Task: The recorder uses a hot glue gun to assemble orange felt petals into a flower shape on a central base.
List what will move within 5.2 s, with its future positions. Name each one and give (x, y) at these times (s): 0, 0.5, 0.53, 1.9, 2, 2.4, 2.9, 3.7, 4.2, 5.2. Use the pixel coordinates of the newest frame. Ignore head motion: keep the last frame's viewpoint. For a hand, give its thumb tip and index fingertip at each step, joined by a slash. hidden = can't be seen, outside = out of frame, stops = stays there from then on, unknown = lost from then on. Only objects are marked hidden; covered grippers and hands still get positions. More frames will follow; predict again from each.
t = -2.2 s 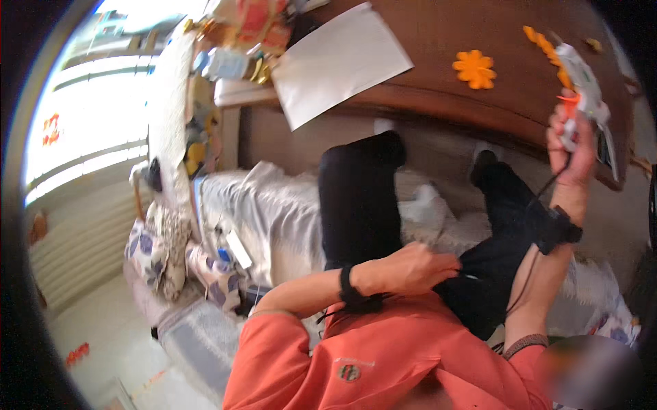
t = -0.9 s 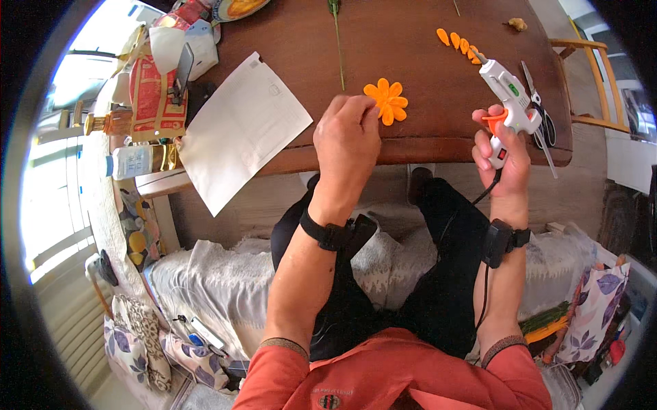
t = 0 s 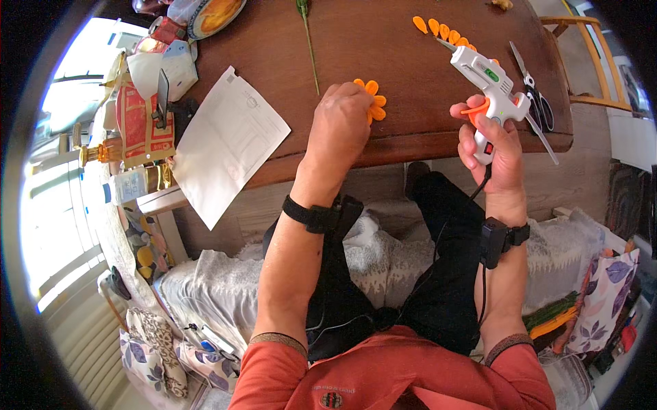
white hot glue gun: (491, 87) (482, 89) (482, 89) (425, 115) (426, 115) (427, 120) (418, 118) (409, 109) (414, 103) (425, 109)
left hand: (366, 106)/(371, 102) (364, 104)/(371, 100) (364, 104)/(371, 100) (345, 120)/(334, 110) (346, 122)/(333, 106) (350, 123)/(339, 109) (350, 123)/(341, 109) (355, 125)/(343, 108) stops
right hand: (483, 117)/(470, 100) (482, 111)/(457, 103) (482, 110)/(457, 103) (410, 138)/(418, 134) (411, 138)/(420, 131) (413, 145)/(427, 139) (405, 142)/(420, 136) (395, 131)/(411, 121) (398, 123)/(414, 114) (411, 127)/(425, 123)

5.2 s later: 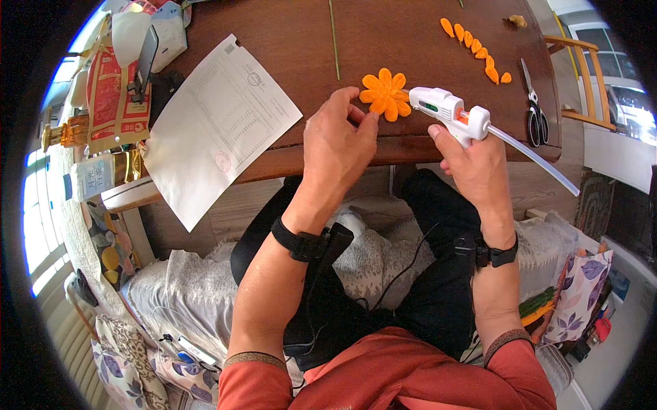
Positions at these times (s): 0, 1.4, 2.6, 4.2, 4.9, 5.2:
white hot glue gun: (449, 113) (439, 126) (427, 114) (451, 125) (444, 119) (443, 123)
right hand: (435, 129)/(443, 125) (425, 145)/(436, 135) (413, 133)/(426, 125) (436, 144)/(442, 139) (431, 136)/(441, 131) (427, 140)/(440, 132)

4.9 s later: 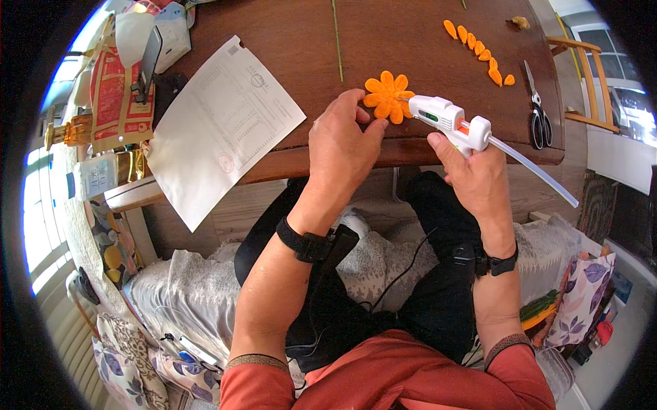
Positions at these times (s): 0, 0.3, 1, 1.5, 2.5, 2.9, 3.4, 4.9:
right hand: (435, 138)/(444, 133) (431, 142)/(443, 134) (427, 134)/(437, 129) (432, 134)/(444, 128) (432, 143)/(442, 137) (430, 138)/(441, 127) (434, 133)/(443, 129) (427, 128)/(440, 120)

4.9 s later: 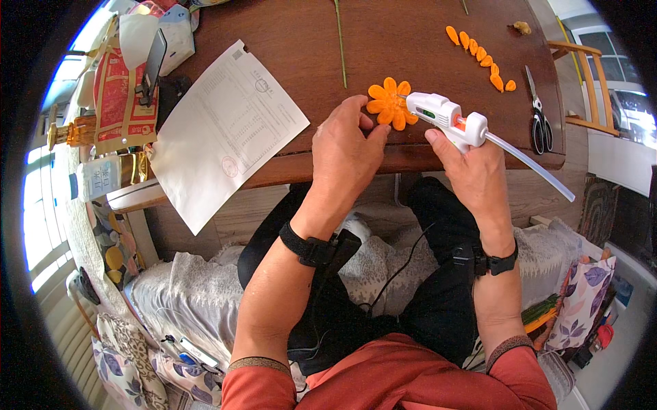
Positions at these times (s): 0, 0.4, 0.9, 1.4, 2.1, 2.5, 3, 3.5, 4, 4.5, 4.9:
white hot glue gun: (446, 118) (454, 125) (455, 134) (452, 133) (453, 137) (466, 137) (438, 125) (436, 128) (436, 135) (453, 136) (451, 130)
right hand: (429, 135)/(442, 126) (438, 142)/(450, 135) (441, 151)/(448, 148) (438, 150)/(446, 144) (439, 155)/(446, 152) (446, 156)/(449, 151) (424, 143)/(433, 139) (423, 146)/(433, 139) (423, 155)/(434, 145) (438, 153)/(448, 150) (438, 148)/(445, 147)

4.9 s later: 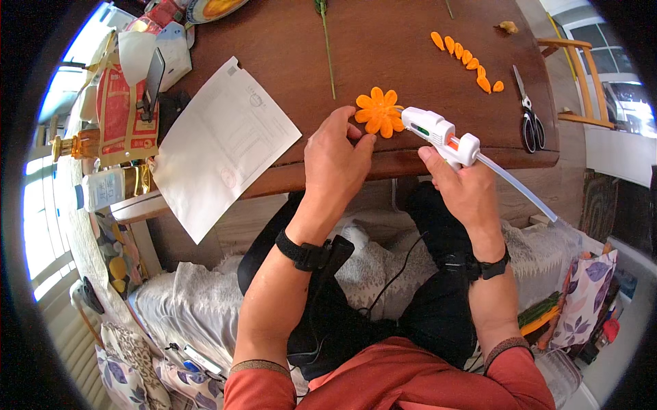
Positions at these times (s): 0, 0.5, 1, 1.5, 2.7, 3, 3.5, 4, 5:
white hot glue gun: (438, 134) (432, 133) (436, 135) (438, 141) (419, 136) (424, 139) (445, 140) (455, 142) (308, 100)
left hand: (368, 140)/(353, 115) (369, 138)/(351, 111) (369, 138)/(353, 115) (369, 137)/(353, 110) (370, 136)/(355, 112) (371, 136)/(356, 112) (371, 135)/(354, 110) (369, 139)/(354, 114) (341, 235)/(340, 201)
right hand: (425, 153)/(433, 151) (419, 150)/(430, 144) (422, 153)/(433, 146) (424, 159)/(434, 156) (407, 154)/(419, 149) (412, 158)/(424, 154) (429, 156)/(432, 154) (442, 153)/(438, 153) (328, 96)/(287, 114)

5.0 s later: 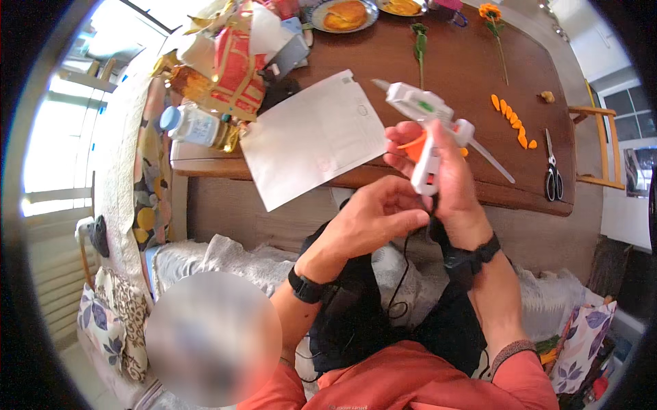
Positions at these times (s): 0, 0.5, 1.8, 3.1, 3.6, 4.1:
white hot glue gun: (429, 119) (316, 122) (277, 127) stops
orange felt petal: (523, 140) (523, 140) (521, 138) (514, 157) (507, 160) (504, 156)
orange felt petal: (496, 101) (496, 101) (496, 101) (481, 114) (462, 97) (424, 158)
left hand: (420, 219)/(419, 198) (319, 172)/(327, 172) (301, 141)/(296, 145) (473, 109)/(473, 108) (459, 106)/(457, 90) (410, 156)/(410, 151)
right hand: (438, 120)/(401, 125) (309, 118)/(293, 136) (518, 139)/(524, 135) (510, 157)/(509, 152) stops

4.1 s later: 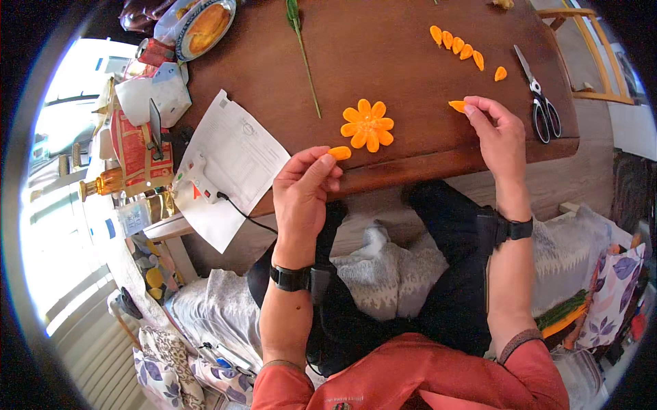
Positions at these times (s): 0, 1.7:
orange felt petal: (459, 106) (406, 96)
orange felt petal: (339, 153) (325, 144)
right hand: (468, 105)/(469, 99) (427, 100)/(419, 92)

